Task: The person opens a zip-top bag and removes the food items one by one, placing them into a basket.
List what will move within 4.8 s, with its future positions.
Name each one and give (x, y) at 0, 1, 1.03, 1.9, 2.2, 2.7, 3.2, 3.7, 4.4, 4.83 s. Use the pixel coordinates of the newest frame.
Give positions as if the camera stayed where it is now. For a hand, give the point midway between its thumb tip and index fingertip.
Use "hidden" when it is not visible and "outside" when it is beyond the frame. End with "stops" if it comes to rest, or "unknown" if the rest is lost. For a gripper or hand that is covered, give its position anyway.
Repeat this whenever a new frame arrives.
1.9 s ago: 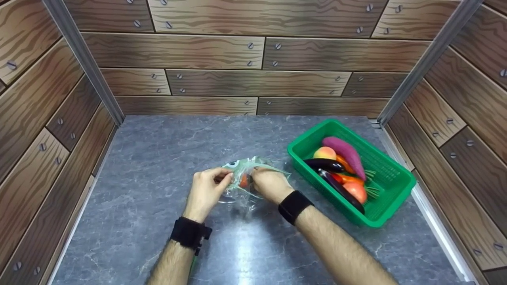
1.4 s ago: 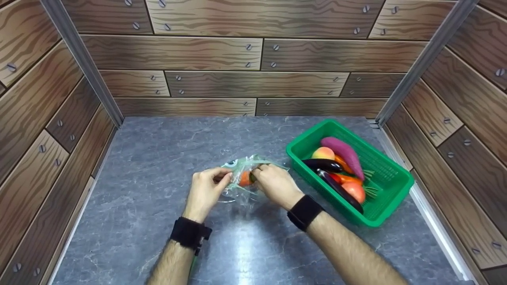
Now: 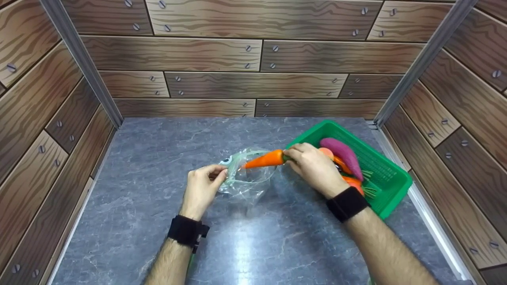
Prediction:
orange carrot with green stem: (267, 159) (310, 140) (310, 140) (330, 141) (331, 144) (337, 150) (336, 155) (339, 167) stops
right hand: (291, 161) (329, 147) (330, 147) (348, 148) (351, 151) (355, 157) (353, 165) (358, 183) (338, 160) (310, 160)

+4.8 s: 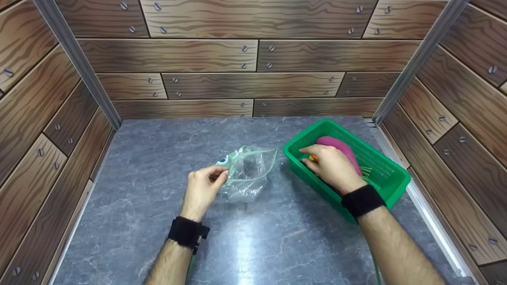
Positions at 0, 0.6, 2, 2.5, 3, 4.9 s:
clear zip-top bag with green print: (246, 173) (246, 173) (238, 180) (236, 180) (237, 181) (239, 178)
left hand: (237, 174) (238, 175) (219, 171) (222, 183) (223, 186) (205, 176)
right hand: (307, 159) (281, 164) (261, 181) (262, 187) (264, 187) (267, 177)

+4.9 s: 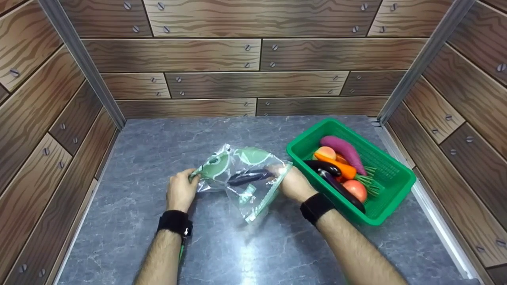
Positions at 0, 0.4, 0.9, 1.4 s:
clear zip-top bag with green print: (242, 177) (223, 162) (201, 157) (192, 156)
slender dark purple eggplant: (250, 177) (263, 169) (290, 152) (326, 142)
left hand: (208, 175) (190, 175) (168, 175) (159, 178)
right hand: (270, 177) (279, 173) (310, 158) (346, 150)

